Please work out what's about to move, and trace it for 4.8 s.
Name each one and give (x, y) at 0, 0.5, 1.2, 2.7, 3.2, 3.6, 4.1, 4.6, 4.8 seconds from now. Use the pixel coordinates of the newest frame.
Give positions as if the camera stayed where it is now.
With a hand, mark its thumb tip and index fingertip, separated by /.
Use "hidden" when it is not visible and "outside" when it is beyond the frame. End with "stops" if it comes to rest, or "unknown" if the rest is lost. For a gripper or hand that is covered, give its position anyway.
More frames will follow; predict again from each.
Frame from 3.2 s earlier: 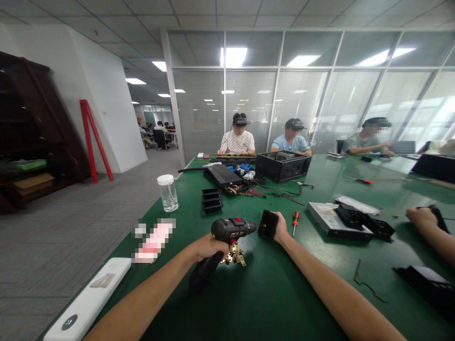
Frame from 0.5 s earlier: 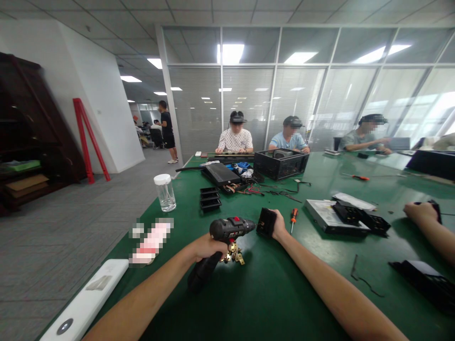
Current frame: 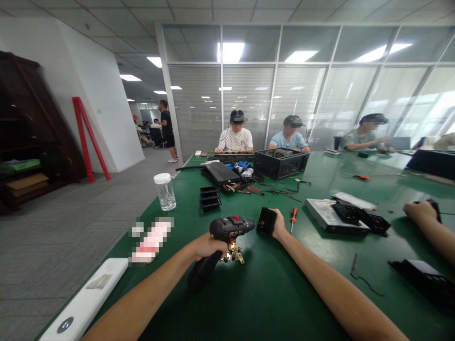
left hand: (225, 254)/(230, 252) (225, 254)/(230, 252) (226, 256)/(230, 254) (226, 255)/(230, 253) (225, 255)/(229, 252) (227, 254)/(233, 252) (231, 250)/(235, 232) (233, 248)/(233, 217) (235, 249)/(236, 219)

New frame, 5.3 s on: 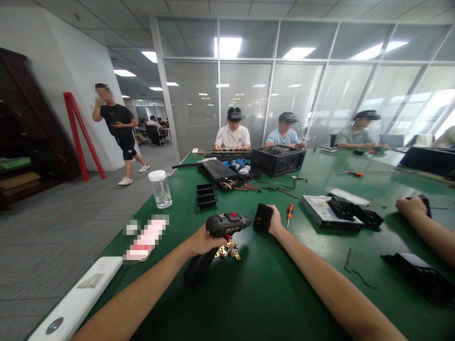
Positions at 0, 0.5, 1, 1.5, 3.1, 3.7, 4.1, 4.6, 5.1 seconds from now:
left hand: (228, 244)/(231, 234) (227, 245)/(230, 235) (227, 245)/(231, 236) (227, 245)/(231, 235) (229, 245)/(233, 224) (228, 246)/(233, 219) (227, 246)/(234, 230) (227, 248)/(232, 245) (227, 249)/(230, 245)

